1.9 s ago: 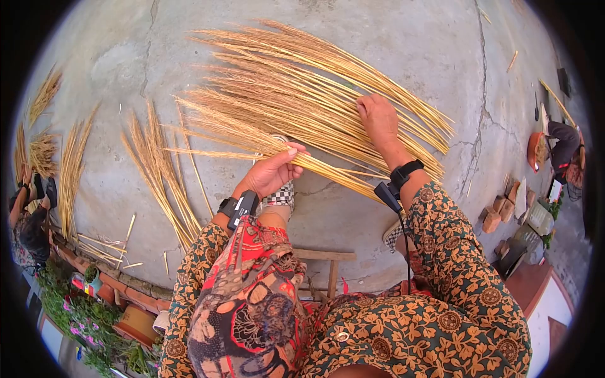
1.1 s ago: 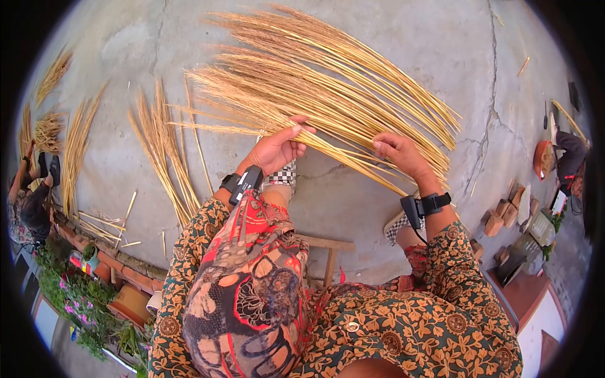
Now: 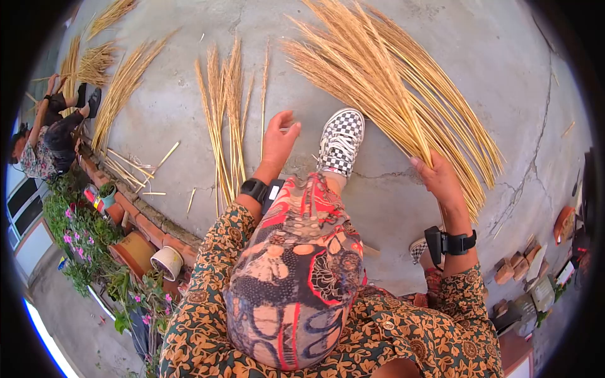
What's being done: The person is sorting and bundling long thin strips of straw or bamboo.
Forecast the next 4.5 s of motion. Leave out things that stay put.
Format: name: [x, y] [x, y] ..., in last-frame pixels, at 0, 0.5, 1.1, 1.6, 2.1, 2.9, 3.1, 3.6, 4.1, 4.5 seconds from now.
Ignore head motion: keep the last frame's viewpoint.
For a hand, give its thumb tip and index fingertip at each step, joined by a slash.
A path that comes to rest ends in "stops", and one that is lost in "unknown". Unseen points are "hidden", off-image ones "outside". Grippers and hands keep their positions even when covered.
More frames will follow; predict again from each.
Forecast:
bundle of straw stalks: [405, 109] [414, 95] [425, 81] [583, 233] [571, 267] [554, 173] [545, 148] hidden [114, 120] [213, 110]
small pile of straw stalks: [225, 128] [234, 133] [223, 118] [201, 116] stops
left hand: [300, 125]/[288, 111] [264, 156]/[226, 146] [222, 145]/[215, 132] [249, 119]/[242, 100] [499, 126]/[499, 46] [538, 240]/[533, 221] [550, 224]/[542, 211] [572, 277]/[553, 261] [108, 68]/[117, 80] [220, 129]/[216, 131]
right hand: [413, 160]/[416, 160] [418, 153]/[422, 154] [422, 139]/[427, 139] unknown

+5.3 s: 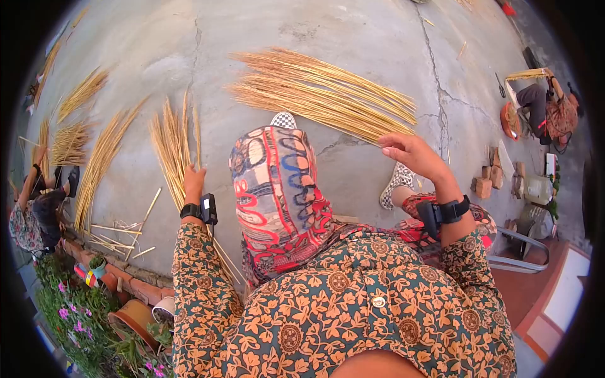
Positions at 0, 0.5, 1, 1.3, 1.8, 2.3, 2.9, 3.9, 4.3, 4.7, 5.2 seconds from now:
left hand: [205, 168]/[194, 163] [285, 84]/[288, 86] [306, 140]/[310, 144] [302, 118]/[300, 116] [309, 141]/[310, 141] [303, 138]/[305, 136] [304, 137]/[303, 132] [303, 138]/[307, 134] [302, 137]/[307, 134] [301, 134]/[306, 132] [303, 135]/[311, 136]
right hand: [384, 149]/[381, 140] [368, 121]/[366, 117] [347, 166]/[345, 162] [352, 139]/[351, 137] [368, 166]/[369, 164] [346, 109]/[341, 98] [343, 144]/[337, 128] [344, 117]/[338, 108] [351, 130]/[346, 121] [361, 115]/[360, 111] [342, 148]/[340, 144]

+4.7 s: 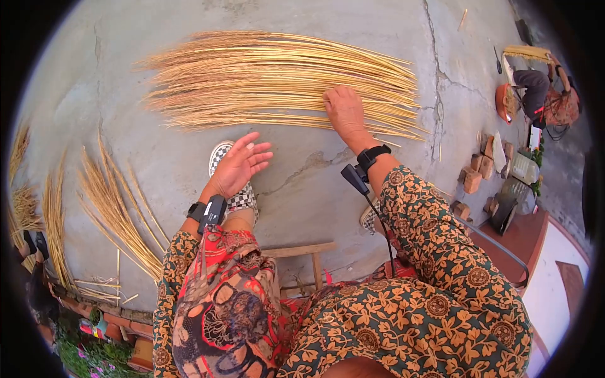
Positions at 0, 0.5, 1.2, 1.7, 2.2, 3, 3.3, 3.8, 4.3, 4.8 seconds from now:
large pile of straw stalks: [288, 80] [288, 80] [280, 84] [277, 85] [277, 89] stops
thin bunch of straw stalks: hidden [271, 151] [259, 154] stops
left hand: [251, 144]/[259, 134] [254, 146]/[264, 143] [254, 149]/[264, 147] [252, 147]/[262, 140] stops
right hand: [329, 101]/[327, 96] [304, 154]/[302, 149] [306, 132]/[295, 121] [295, 133]/[291, 112] [300, 143]/[295, 126] [296, 139]/[292, 116] [290, 138]/[286, 116] [284, 135]/[280, 110] [287, 141]/[283, 117] [288, 138]/[287, 114]

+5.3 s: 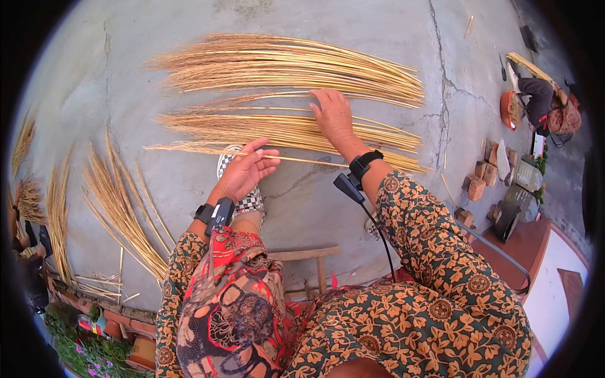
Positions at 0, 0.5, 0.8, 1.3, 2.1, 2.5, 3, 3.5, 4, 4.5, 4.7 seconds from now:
right hand: [311, 108]/[310, 96] [312, 114]/[312, 108] [313, 113]/[312, 105] [320, 110]/[313, 101] [305, 120]/[308, 97] [310, 121]/[310, 101] [320, 95]/[315, 83] [320, 124]/[318, 118] [312, 99]/[311, 96] [310, 142]/[308, 135] [303, 103]/[302, 91]

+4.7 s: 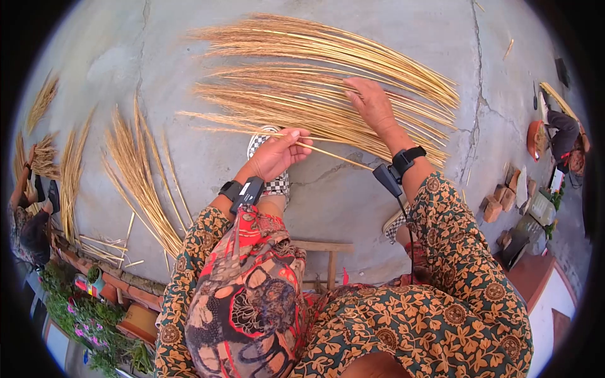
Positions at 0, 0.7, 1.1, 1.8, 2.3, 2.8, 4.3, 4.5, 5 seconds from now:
right hand: [347, 95]/[348, 83] [344, 116]/[344, 100] [356, 91]/[357, 87] [355, 136]/[351, 131] [338, 115]/[337, 97] [341, 115]/[340, 106] [349, 139]/[349, 134] [345, 131]/[343, 122] [348, 113]/[351, 91]

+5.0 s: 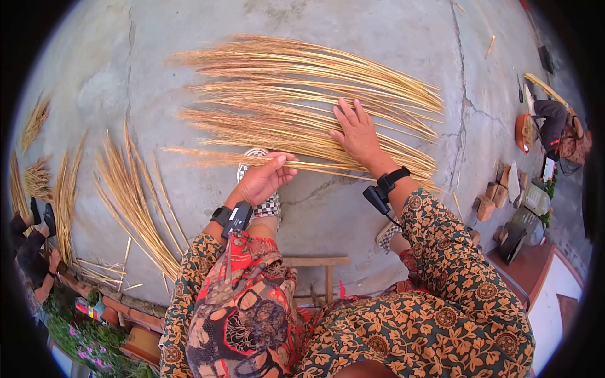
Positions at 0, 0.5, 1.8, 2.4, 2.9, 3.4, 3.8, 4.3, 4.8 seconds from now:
right hand: [332, 131]/[334, 108] [329, 119]/[326, 100] [332, 158]/[332, 154] [321, 127]/[320, 103] [321, 116]/[324, 91] [339, 89]/[342, 75] [346, 92]/[348, 87] [335, 157]/[335, 151] [337, 104]/[338, 102]

